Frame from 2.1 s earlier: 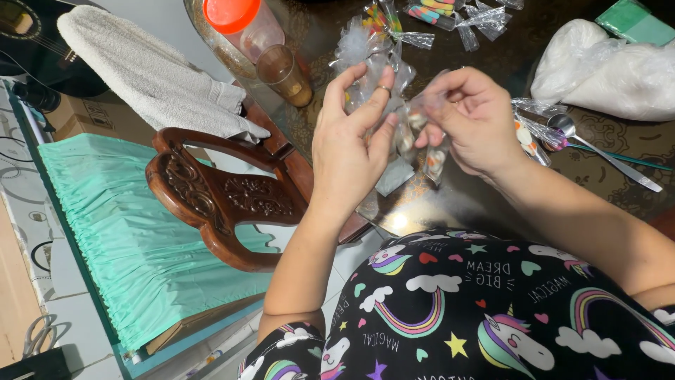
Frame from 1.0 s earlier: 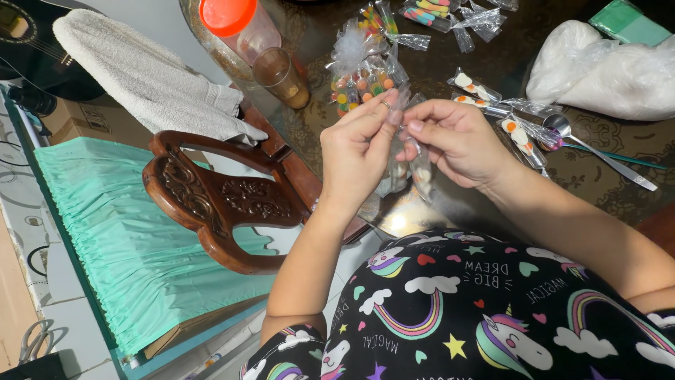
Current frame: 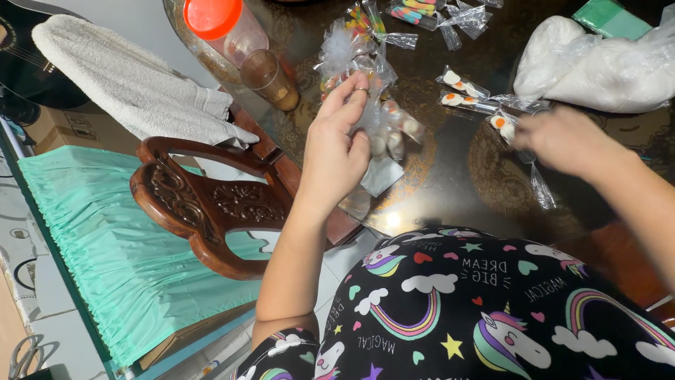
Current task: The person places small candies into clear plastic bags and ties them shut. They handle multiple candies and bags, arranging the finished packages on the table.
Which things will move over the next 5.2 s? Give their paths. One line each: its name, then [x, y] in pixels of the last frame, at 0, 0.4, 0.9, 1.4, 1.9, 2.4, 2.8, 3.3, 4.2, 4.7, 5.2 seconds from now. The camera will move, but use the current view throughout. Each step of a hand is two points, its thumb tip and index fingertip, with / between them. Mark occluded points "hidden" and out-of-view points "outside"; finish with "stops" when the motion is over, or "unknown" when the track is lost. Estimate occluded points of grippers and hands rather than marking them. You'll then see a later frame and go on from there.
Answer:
bunch of bagged fried-egg candies: [388, 129] [374, 134] [378, 108] [379, 109] [381, 107] [380, 108] [381, 125] [374, 145] [366, 112] [383, 148] [399, 160]
small clear bag of fried-egg candies: [506, 130] [510, 145] [403, 158] [402, 154] [399, 154] [395, 158] [426, 140] [409, 143] [416, 150] [409, 159] [439, 175]
left hand: [357, 132]/[368, 81] [363, 146]/[358, 84] [403, 151]/[349, 64] [392, 128]/[338, 64] [398, 140]/[350, 64] [389, 129]/[345, 67] [382, 145]/[365, 80] [354, 142]/[375, 89] [368, 138]/[390, 109] [362, 124]/[379, 89] [379, 115]/[386, 90]
right hand: [534, 148]/[515, 147] [517, 165]/[506, 155] [417, 151]/[414, 143] [414, 131]/[411, 124] [411, 134]/[410, 129] [426, 112]/[408, 99] [436, 103]/[434, 94] [389, 122]/[390, 110] [384, 133]/[380, 117] [395, 130]/[382, 114] [402, 127]/[390, 108]

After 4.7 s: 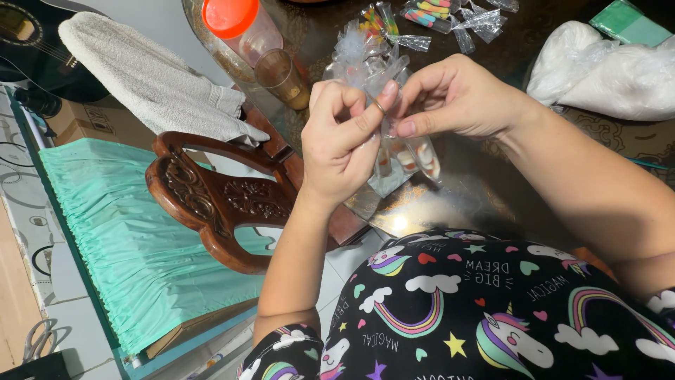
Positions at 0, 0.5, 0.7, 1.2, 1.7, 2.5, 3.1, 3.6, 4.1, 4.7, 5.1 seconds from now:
bunch of bagged fried-egg candies: [394, 148] [410, 160] [430, 156] [421, 136] [404, 103] [407, 107] [404, 113] [398, 148] [401, 155] [414, 168] [417, 141]
small clear bag of fried-egg candies: [426, 158] [447, 174] [471, 151] hidden hidden hidden hidden hidden hidden hidden hidden
small clear bag of fried-egg candies: [476, 104] [476, 104] [476, 104] [476, 104] [504, 120] [418, 185] [435, 163] [435, 177] [444, 176] [452, 186] hidden
left hand: [375, 123]/[394, 88] [392, 114]/[401, 89] [416, 137]/[414, 80] [419, 176]/[418, 85] [431, 156]/[375, 55] [432, 138]/[381, 60] [424, 147]/[391, 63] [380, 132]/[409, 91] [418, 165]/[415, 110] [396, 140]/[412, 107] [386, 128]/[398, 87]
right hand: [407, 130]/[395, 114] [414, 128]/[402, 108] [459, 126]/[451, 104] [543, 155]/[559, 141] [517, 95]/[515, 91] [451, 154]/[442, 124] [460, 103]/[460, 98] [425, 125]/[422, 120] [427, 129]/[423, 123] [422, 136]/[422, 129] [485, 86]/[488, 84]

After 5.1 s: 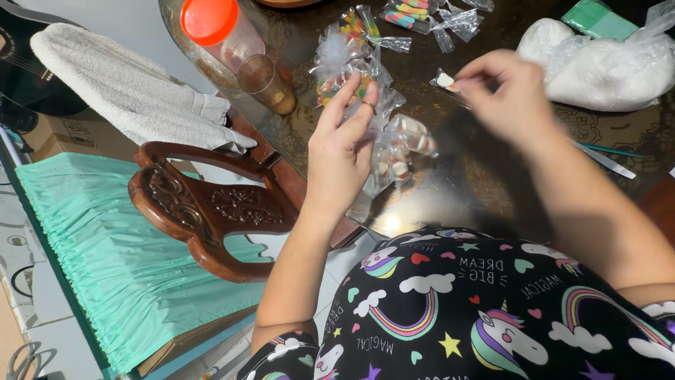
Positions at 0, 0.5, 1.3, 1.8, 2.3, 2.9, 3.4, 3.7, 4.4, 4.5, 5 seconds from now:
bunch of bagged fried-egg candies: [399, 142] [366, 143] [385, 99] [375, 97] [385, 124] [388, 149] [393, 159] [396, 159] [397, 107] [394, 90] [400, 93]
small clear bag of fried-egg candies: [450, 83] [450, 83] [427, 161] [394, 173] [424, 148] [422, 164] [429, 166] [435, 167] hidden hidden hidden
left hand: [368, 131]/[376, 90] [369, 157]/[352, 103] [427, 148]/[374, 62] [410, 135]/[369, 67] [385, 133]/[377, 89] [374, 129]/[389, 100] [404, 125]/[397, 110] [395, 122]/[395, 106] [404, 126]/[392, 90] [407, 120]/[390, 81] [409, 133]/[394, 79]
right hand: [464, 85]/[466, 83] [524, 103]/[531, 103] [441, 124]/[424, 95] [422, 154]/[414, 131] [426, 98]/[424, 93] [404, 124]/[403, 122] [407, 128]/[405, 127] [407, 128]/[404, 130] [444, 68]/[453, 62] [468, 25]/[474, 14] outside

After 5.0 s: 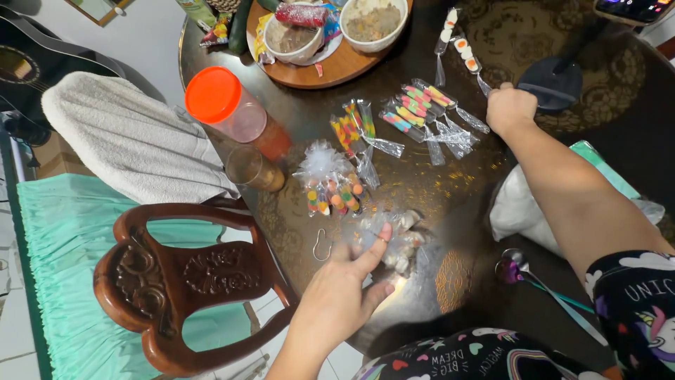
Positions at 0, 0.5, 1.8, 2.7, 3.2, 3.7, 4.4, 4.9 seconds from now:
bunch of bagged fried-egg candies: [392, 243] [382, 233] [389, 286] [377, 336] [384, 319] [386, 312] [388, 246] [379, 231]
small clear bag of fried-egg candies: [467, 56] [505, 179] [425, 334] [417, 315] hidden hidden hidden hidden
left hand: [393, 291]/[388, 226] [404, 290]/[364, 207] [409, 341]/[384, 244] [369, 326]/[385, 293] [366, 309]/[389, 292] [367, 298]/[392, 280] [401, 308]/[389, 236] [396, 297]/[391, 241]
right hand: [491, 105]/[495, 100] [516, 128]/[531, 123] [446, 308]/[446, 300] [397, 301]/[398, 291] [406, 298]/[399, 289] [395, 290]/[385, 276] [468, 84]/[454, 73] [457, 43]/[456, 42]

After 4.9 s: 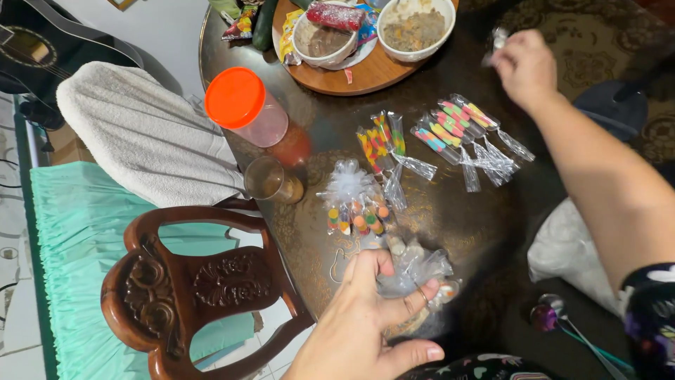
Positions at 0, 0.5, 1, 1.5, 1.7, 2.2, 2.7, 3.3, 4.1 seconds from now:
bunch of bagged fried-egg candies: [417, 280] [426, 309] [401, 293] [421, 327] [424, 338] [408, 376] [413, 377] [417, 360] [415, 379]
small clear bag of fried-egg candies: [498, 42] [507, 253] outside [419, 374] outside outside outside outside hidden
left hand: [435, 361]/[429, 292] outside/[433, 271] [429, 357]/[402, 251] [429, 356]/[410, 261] outside/[419, 278] [394, 347]/[431, 335] [397, 358]/[435, 346] [409, 357]/[432, 350] [404, 357]/[435, 353]
right hand: [499, 62]/[498, 61] [549, 195]/[541, 182] [455, 348]/[456, 324] [457, 346]/[451, 325] [462, 344]/[463, 332] [444, 334]/[443, 327] [446, 338]/[445, 334] [438, 337]/[432, 330] [438, 354]/[440, 334]

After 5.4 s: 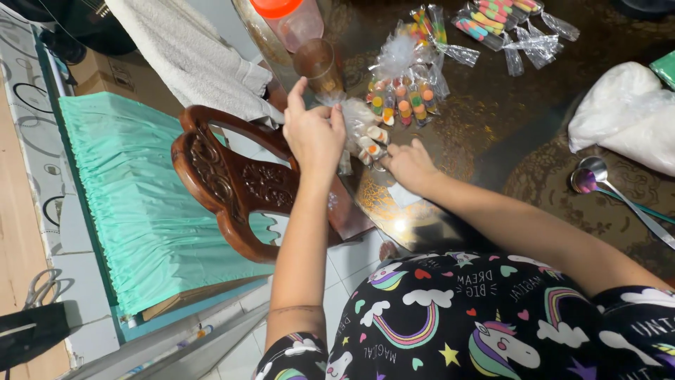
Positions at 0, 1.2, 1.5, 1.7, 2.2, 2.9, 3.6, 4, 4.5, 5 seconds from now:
bunch of bagged fried-egg candies: [361, 132] [362, 124] [377, 138] [388, 142] [385, 138] [370, 133] stops
small metal wire hook: hidden [445, 160] [446, 161] [445, 169] [456, 165] [477, 157] [470, 180] hidden hidden hidden
bunch of bagged pastel gummy worms: [498, 19] [498, 19] [498, 19] [498, 19] [498, 19] [498, 19] [498, 19] [498, 19] [488, 20] [517, 134]
left hand: [338, 109]/[333, 114] [343, 94]/[338, 102] [363, 106]/[358, 114] [375, 122]/[368, 127] [370, 106]/[361, 106] [468, 174]/[469, 152] [467, 183]/[475, 156] [435, 149]/[443, 149] [426, 164]/[426, 157] [443, 195]/[447, 155]
right hand: [392, 166]/[385, 166] [450, 162]/[454, 160] [451, 163]/[456, 160] [450, 173]/[454, 170] [443, 225]/[443, 223] [505, 196]/[493, 194] [477, 189]/[475, 192] [484, 125]/[480, 114] [495, 68]/[493, 67] [508, 188]/[509, 179]

